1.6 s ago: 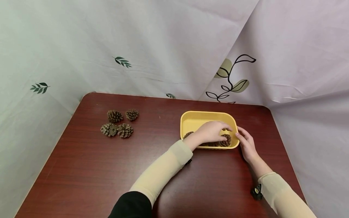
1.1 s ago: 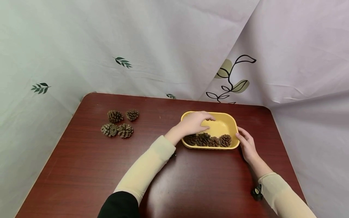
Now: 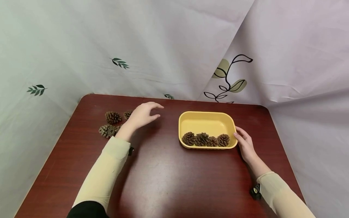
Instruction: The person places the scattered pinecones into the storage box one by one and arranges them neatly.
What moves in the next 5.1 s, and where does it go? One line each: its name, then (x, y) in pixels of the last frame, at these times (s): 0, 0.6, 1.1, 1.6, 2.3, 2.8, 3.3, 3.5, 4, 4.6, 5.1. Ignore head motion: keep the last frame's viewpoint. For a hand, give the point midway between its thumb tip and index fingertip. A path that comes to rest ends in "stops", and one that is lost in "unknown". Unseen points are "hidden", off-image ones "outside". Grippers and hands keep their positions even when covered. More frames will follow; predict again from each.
small brown pinecone: (128, 115) (128, 115) (128, 115) (132, 114) (131, 113) (139, 111) (154, 110) (161, 110) (180, 111) (189, 118) (190, 124)
left hand: (159, 112) (140, 112) (134, 113) (133, 114) (132, 114) (141, 110) (156, 110) (164, 110) (183, 111) (192, 119) (192, 126)

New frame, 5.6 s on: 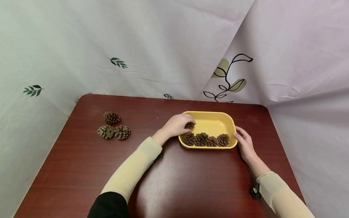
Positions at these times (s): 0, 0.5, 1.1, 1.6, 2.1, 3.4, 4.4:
left hand: (191, 128) (191, 129) (189, 128) (187, 125) (175, 121) (133, 126) (120, 132)

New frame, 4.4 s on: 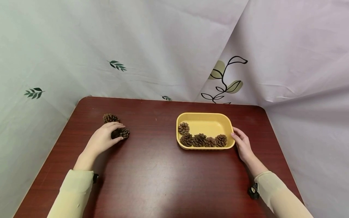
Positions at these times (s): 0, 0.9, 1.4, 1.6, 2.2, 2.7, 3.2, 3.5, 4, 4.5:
dark brown pinecone: (122, 133) (122, 133) (125, 133) (129, 132) (142, 129) (157, 124) (171, 120) (179, 120) (187, 120) (195, 121)
left hand: (119, 133) (118, 134) (122, 133) (126, 132) (140, 129) (156, 125) (171, 120) (180, 120) (187, 120) (197, 121)

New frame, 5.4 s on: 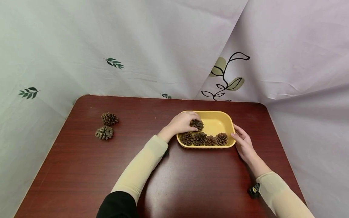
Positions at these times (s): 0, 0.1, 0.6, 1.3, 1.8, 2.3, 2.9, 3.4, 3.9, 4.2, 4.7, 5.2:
left hand: (198, 126) (198, 126) (198, 128) (195, 124) (181, 117) (154, 115) (122, 121) (101, 128) (93, 133) (93, 134) (96, 134) (97, 133)

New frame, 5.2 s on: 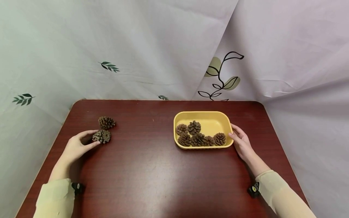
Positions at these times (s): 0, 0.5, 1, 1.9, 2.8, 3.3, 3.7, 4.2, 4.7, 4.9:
greyish brown pinecone: (101, 137) (102, 137) (105, 139) (126, 131) (154, 124) (173, 118) (185, 115) (200, 118) (206, 123) (205, 124)
left hand: (94, 137) (95, 138) (99, 140) (120, 132) (151, 124) (170, 118) (184, 114) (200, 118) (207, 123) (207, 125)

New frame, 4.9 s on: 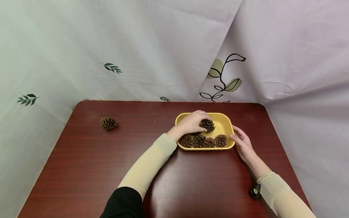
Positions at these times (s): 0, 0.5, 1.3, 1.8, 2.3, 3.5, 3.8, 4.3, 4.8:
left hand: (209, 126) (209, 128) (210, 129) (212, 130) (208, 129) (201, 125) (194, 121) (180, 119) (165, 118)

